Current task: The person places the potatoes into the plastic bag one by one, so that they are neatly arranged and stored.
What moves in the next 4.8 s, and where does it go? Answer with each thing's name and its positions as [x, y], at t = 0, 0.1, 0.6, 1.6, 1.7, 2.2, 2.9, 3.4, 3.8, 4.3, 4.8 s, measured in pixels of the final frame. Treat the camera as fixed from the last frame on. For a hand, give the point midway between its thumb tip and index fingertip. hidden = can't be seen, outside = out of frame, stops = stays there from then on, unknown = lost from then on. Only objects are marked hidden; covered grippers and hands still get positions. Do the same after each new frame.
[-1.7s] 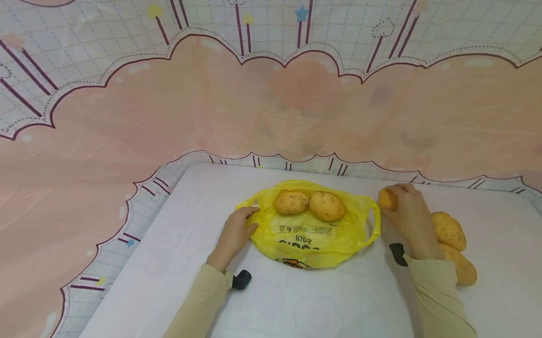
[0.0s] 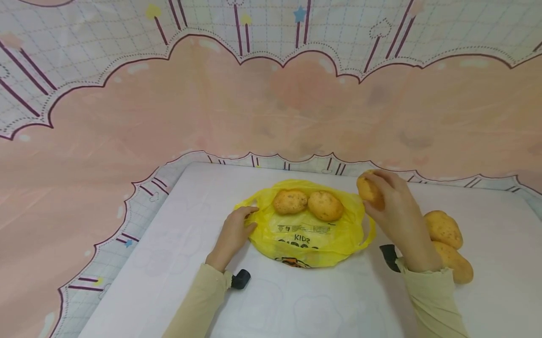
round yellow potato: [371, 189] [369, 189] [359, 190] [334, 196] [330, 197] [314, 207] [301, 216] [295, 219] [291, 223] [287, 225] [284, 225]
right hand: [360, 191] [359, 191] [347, 193] [324, 201] [320, 202] [303, 211] [290, 220] [284, 225] [281, 228] [275, 232] [272, 230]

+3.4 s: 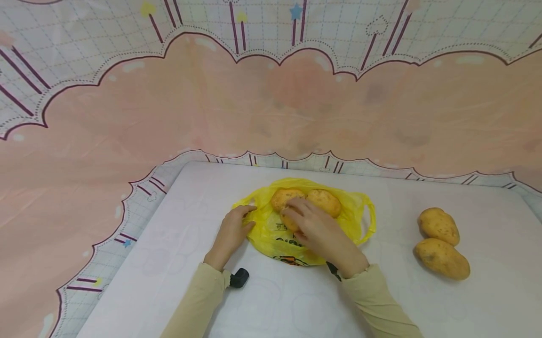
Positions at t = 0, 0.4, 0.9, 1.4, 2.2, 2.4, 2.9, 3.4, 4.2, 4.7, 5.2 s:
round yellow potato: [293, 218] [289, 221] [285, 224] stops
right hand: [282, 223] [279, 227] [273, 230] [270, 229] [270, 227] [272, 226] [279, 225] [289, 228] [305, 229] [315, 230] [327, 229]

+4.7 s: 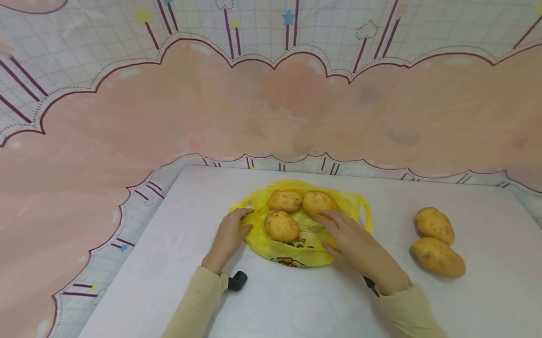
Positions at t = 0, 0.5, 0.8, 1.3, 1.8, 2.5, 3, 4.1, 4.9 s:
right hand: [313, 230] [325, 230] [332, 231] [346, 232] [356, 231] [379, 239] [390, 243] [413, 253] [412, 253]

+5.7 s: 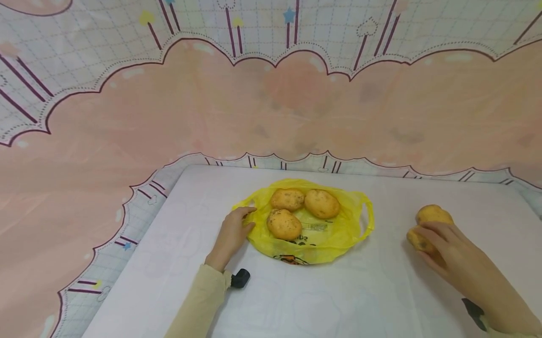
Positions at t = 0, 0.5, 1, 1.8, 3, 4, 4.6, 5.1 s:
long yellow potato with a dark spot: [429, 244] [420, 239] [414, 232] [401, 224] [377, 225] [355, 225] [345, 225] [338, 225]
right hand: [408, 242] [400, 238] [396, 232] [382, 223] [359, 225] [337, 227] [328, 227] [320, 228]

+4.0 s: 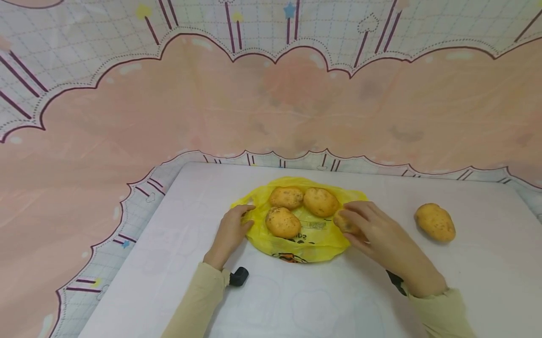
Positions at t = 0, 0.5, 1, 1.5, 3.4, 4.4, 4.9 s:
long yellow potato with a dark spot: [354, 223] [345, 223] [338, 223] [330, 224] [319, 226] stops
right hand: [336, 224] [327, 225] [319, 226] [312, 228] [304, 230] [315, 226] [322, 224]

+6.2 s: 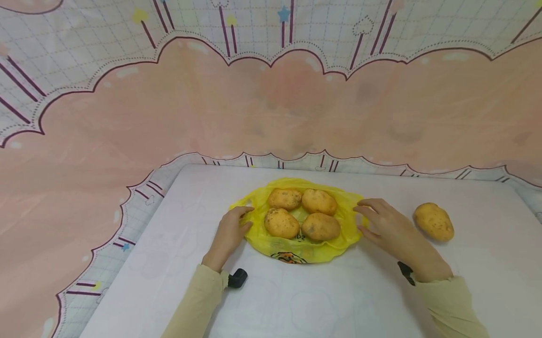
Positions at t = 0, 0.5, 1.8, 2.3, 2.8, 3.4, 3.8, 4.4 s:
right hand: [351, 219] [360, 218] [383, 218] [393, 218] [402, 218] [407, 218] [412, 217] [412, 218]

